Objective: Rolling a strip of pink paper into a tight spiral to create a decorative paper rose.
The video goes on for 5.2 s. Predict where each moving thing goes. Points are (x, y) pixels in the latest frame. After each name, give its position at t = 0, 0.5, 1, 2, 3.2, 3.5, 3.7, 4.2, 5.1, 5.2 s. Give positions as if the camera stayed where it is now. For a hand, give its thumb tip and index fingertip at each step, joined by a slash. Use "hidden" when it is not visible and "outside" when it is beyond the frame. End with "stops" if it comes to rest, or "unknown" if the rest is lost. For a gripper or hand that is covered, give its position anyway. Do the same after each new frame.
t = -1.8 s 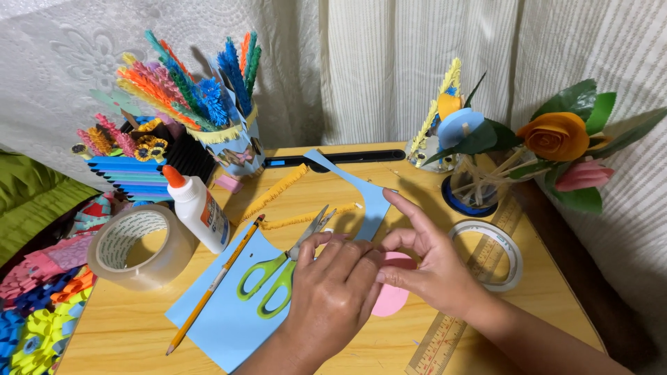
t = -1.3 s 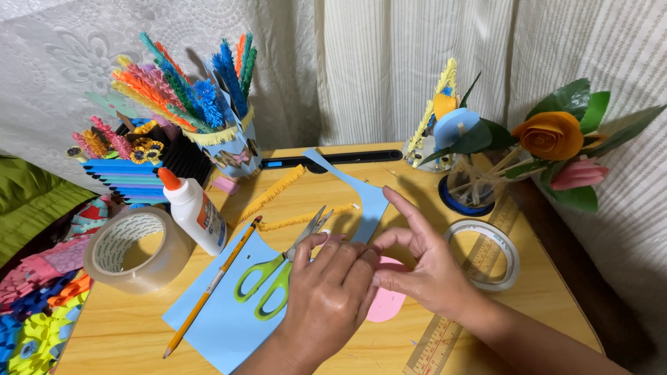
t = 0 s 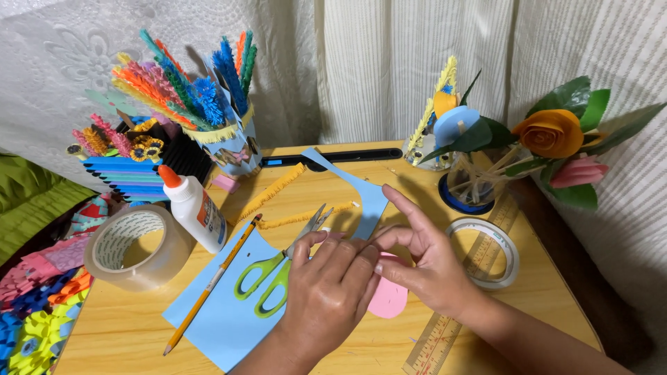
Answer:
pink paper spiral rose: (387, 286) (393, 280) (391, 282) (389, 284) (390, 285) (387, 269) (393, 274) (379, 278) (377, 283) (382, 283)
left hand: (379, 259)/(375, 251) (381, 262)/(376, 255) (382, 261)/(375, 252) (379, 261)/(372, 256) (373, 256)/(375, 253) (383, 271)/(383, 241) (380, 256)/(376, 234) (374, 251)/(378, 244) (367, 260)/(362, 254) (370, 261)/(363, 256)
right hand: (375, 266)/(387, 189) (380, 269)/(383, 190) (376, 264)/(386, 188) (377, 266)/(388, 191) (374, 268)/(386, 194) (384, 256)/(395, 182) (393, 246)/(404, 175) (380, 254)/(386, 183) (380, 264)/(382, 193) (382, 262)/(382, 194)

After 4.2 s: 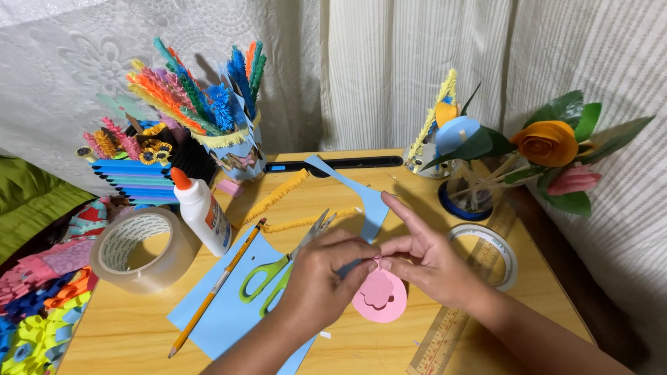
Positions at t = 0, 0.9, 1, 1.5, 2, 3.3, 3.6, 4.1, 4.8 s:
left hand: (375, 262)/(379, 255) (368, 270)/(363, 264) (371, 272)/(364, 266) (377, 274)/(374, 267) (376, 273)/(375, 263) (378, 277)/(372, 267) (375, 278)/(372, 264) (375, 273)/(369, 267) (368, 266)/(366, 270)
right hand: (381, 265)/(386, 195) (380, 275)/(382, 204) (382, 273)/(382, 205) (369, 282)/(382, 204) (376, 277)/(379, 201) (373, 278)/(380, 201) (371, 284)/(380, 203) stops

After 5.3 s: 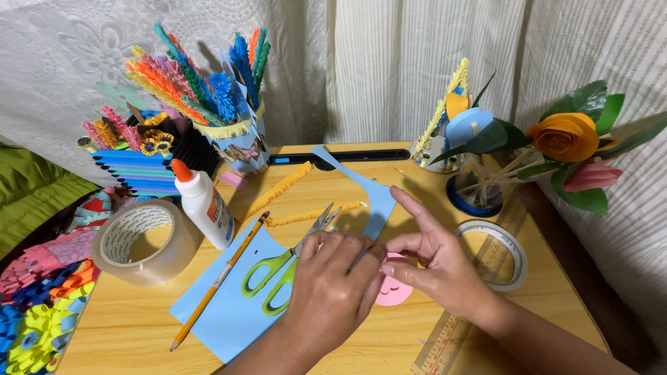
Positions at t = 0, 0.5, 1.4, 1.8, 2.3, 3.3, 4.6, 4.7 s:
pink paper spiral rose: (392, 280) (390, 285) (390, 282) (396, 283) (394, 279) (396, 278) (382, 263) (380, 266)
left hand: (382, 262)/(380, 253) (384, 265)/(383, 253) (386, 267)/(383, 255) (384, 265)/(379, 256) (383, 264)/(379, 260) (389, 267)/(380, 262) (396, 262)/(361, 263) (392, 260)/(360, 260)

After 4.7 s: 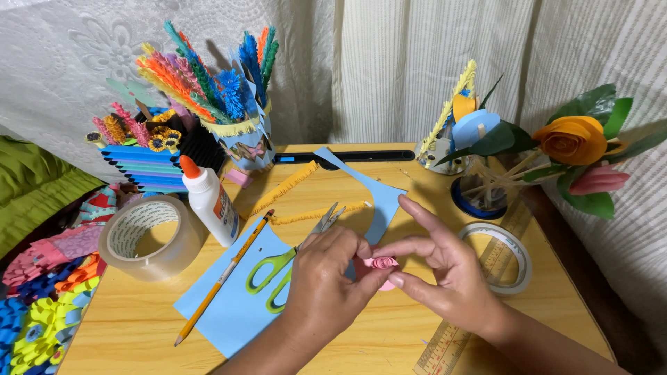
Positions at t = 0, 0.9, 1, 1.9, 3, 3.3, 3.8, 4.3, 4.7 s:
pink paper spiral rose: (381, 269) (388, 272) (388, 279) (397, 278) (398, 274) (401, 269) (396, 271) (395, 265) (392, 262)
left hand: (394, 264)/(362, 263) (384, 254)/(373, 252) (385, 255)/(376, 250) (386, 263)/(376, 267) (387, 263)/(391, 252) (387, 258)/(387, 258) (386, 256)/(376, 262) (382, 263)/(388, 252) (382, 261)/(387, 247)
right hand: (391, 278)/(405, 198) (396, 255)/(399, 194) (394, 259)/(400, 194) (393, 259)/(402, 194) (396, 264)/(399, 195) (398, 255)/(399, 194) (392, 268)/(391, 203) (396, 261)/(395, 197) (395, 258)/(394, 200)

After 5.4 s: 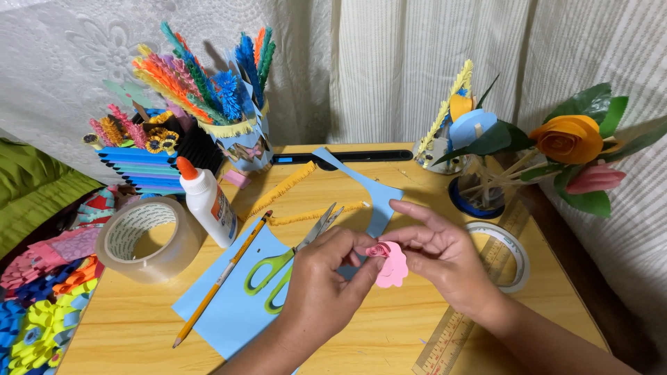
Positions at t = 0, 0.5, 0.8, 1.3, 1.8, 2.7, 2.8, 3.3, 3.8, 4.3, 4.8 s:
pink paper spiral rose: (388, 261) (381, 262) (384, 259) (385, 259) (385, 263) (384, 255) (384, 252) (383, 254) (377, 251) stops
left hand: (380, 257)/(372, 256) (382, 261)/(379, 259) (379, 262)/(375, 273) (377, 259)/(381, 251) (382, 259)/(381, 248) (385, 257)/(366, 266) (383, 259)/(378, 251) (388, 267)/(382, 251) (376, 253)/(370, 248) stops
right hand: (398, 254)/(394, 205) (391, 265)/(390, 227) (390, 264)/(384, 241) (388, 266)/(384, 234) (391, 265)/(387, 238) (393, 261)/(383, 239) (391, 262)/(384, 238) (388, 263)/(384, 242) (392, 256)/(381, 236) (392, 256)/(384, 243) (394, 253)/(391, 247)

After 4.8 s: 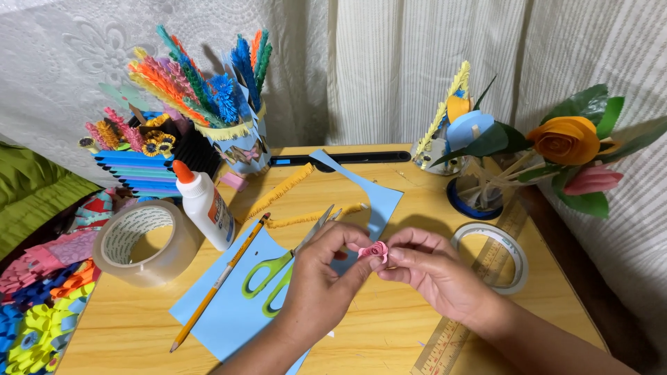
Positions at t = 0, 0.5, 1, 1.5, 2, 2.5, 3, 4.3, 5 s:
pink paper spiral rose: (375, 253) (378, 252) (379, 250) (377, 253) (370, 270) (369, 276) (373, 286) (369, 289) (359, 293)
left hand: (380, 256)/(371, 253) (369, 249)/(376, 246) (368, 252)/(374, 251) (367, 251)/(377, 242) (351, 247)/(361, 239) (351, 267)/(358, 266) (357, 264)/(359, 268) (345, 272)/(354, 275) (343, 273)/(352, 269)
right hand: (392, 255)/(389, 248) (386, 259)/(381, 239) (388, 255)/(382, 240) (385, 261)/(375, 236) (397, 238)/(378, 224) (379, 277)/(367, 253) (399, 269)/(383, 261) (381, 286)/(368, 288) (391, 267)/(376, 273)

